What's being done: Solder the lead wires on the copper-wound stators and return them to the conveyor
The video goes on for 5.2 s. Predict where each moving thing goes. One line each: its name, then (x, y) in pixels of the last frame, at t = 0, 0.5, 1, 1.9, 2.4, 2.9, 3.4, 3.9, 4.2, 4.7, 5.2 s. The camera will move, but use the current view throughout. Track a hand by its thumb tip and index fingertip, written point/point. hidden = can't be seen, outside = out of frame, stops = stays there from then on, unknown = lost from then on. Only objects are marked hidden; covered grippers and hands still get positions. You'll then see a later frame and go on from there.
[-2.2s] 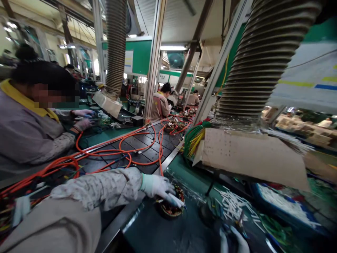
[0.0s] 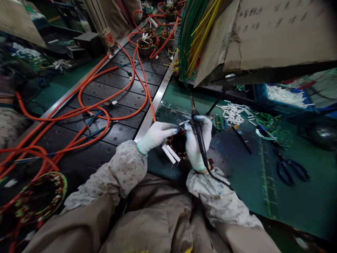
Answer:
copper-wound stator with orange cable: (176, 144) (177, 147) (177, 151) (183, 152) (184, 151) (182, 152) (175, 152) (209, 160) (218, 161) stops
black soldering iron: (198, 128) (196, 131) (198, 137) (201, 140) (207, 141) (201, 145) (188, 150) (236, 174) (236, 132) (234, 129) (252, 149)
left hand: (179, 132)/(181, 131) (178, 137)/(180, 135) (179, 140)/(179, 142) (186, 150)/(184, 147) (189, 151)/(174, 149) (177, 148)/(172, 151) (163, 158)/(162, 156) (203, 126)/(201, 123) (218, 126)/(213, 125) (218, 124)/(218, 121) (216, 124)/(214, 124)
right hand: (187, 125)/(195, 120) (187, 130)/(193, 123) (185, 132)/(195, 127) (191, 139)/(194, 134) (189, 144)/(202, 131) (183, 148)/(193, 137) (182, 152)/(181, 148) (225, 172)/(228, 167) (226, 132)/(230, 124) (225, 126)/(227, 118) (249, 144)/(252, 138)

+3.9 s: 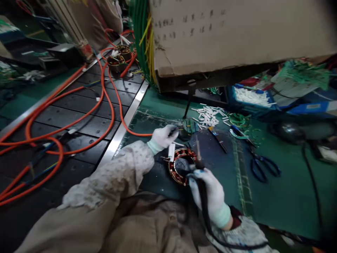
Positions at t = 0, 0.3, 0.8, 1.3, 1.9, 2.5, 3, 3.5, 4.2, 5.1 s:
copper-wound stator with orange cable: (183, 166) (191, 166) stops
black soldering iron: (201, 179) (203, 135) (200, 133) (227, 150) (215, 157) (226, 163) (223, 162) (223, 162) (222, 162) (193, 134)
small dark-handled brush: (217, 138) (217, 138) (217, 138) (218, 136) (202, 141) (215, 133) (215, 133) (215, 133) (215, 133) hidden
left hand: (176, 131)/(174, 128) (188, 130)/(185, 129) (189, 128)/(190, 126) (187, 128)/(186, 128) (186, 130)/(186, 129) (186, 131)/(186, 131) (187, 131)/(187, 131) (187, 131)/(186, 132) (187, 131)/(187, 131) (187, 135)/(190, 128)
right hand: (193, 177)/(194, 172) (195, 136)/(197, 128) (193, 130)/(194, 122) (223, 145)/(226, 140) (214, 157)/(210, 149) (215, 154)/(211, 151) (216, 156)/(209, 152) (215, 155)/(210, 152) (216, 155)/(208, 151) (191, 132)/(188, 124)

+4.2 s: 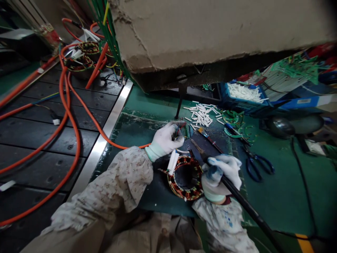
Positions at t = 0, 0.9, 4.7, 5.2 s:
black soldering iron: (221, 176) (187, 141) hidden hidden
right hand: (214, 167)/(205, 162) (184, 139)/(180, 129) unknown

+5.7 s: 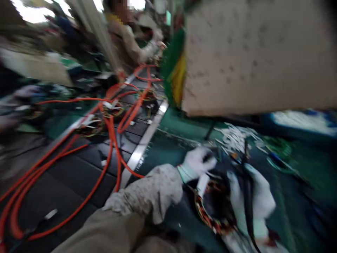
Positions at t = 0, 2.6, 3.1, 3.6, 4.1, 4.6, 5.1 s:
black soldering iron: (247, 184) (270, 212) (237, 166) (265, 192) (268, 209) (232, 170) (249, 177)
left hand: (215, 162)/(212, 159) (218, 156)/(216, 156) (217, 156)/(217, 156) (218, 153)/(216, 153) (217, 153)/(216, 154) (216, 154)/(216, 154) (215, 151)/(215, 151)
right hand: (230, 174)/(239, 171) (251, 198)/(247, 190) (226, 163)/(230, 151) (252, 182)/(254, 171) (255, 194)/(245, 185) (224, 163)/(226, 154) (236, 170)/(239, 163)

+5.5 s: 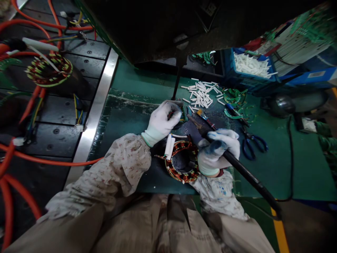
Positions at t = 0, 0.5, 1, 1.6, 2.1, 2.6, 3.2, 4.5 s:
black soldering iron: (225, 153) (227, 156) (224, 157) (247, 125) (233, 171) (239, 156) (244, 147) (196, 151)
small blue-handled cutters: (234, 112) (234, 112) (234, 112) (234, 112) (250, 180) (234, 140) (223, 112) (223, 112)
dark blue pliers: (252, 144) (252, 144) (252, 144) (252, 144) (252, 144) (252, 144) (252, 144) (181, 145)
left hand: (178, 112)/(178, 112) (179, 112)/(179, 113) (179, 112)/(178, 114) (178, 111)/(176, 113) (179, 113)/(179, 114) (181, 114)/(181, 114) (183, 122)/(181, 103) (178, 131)/(176, 112)
right hand: (217, 141)/(206, 137) (219, 143)/(208, 139) (214, 146)/(203, 138) (247, 120)/(254, 110) (214, 157)/(230, 152) unknown

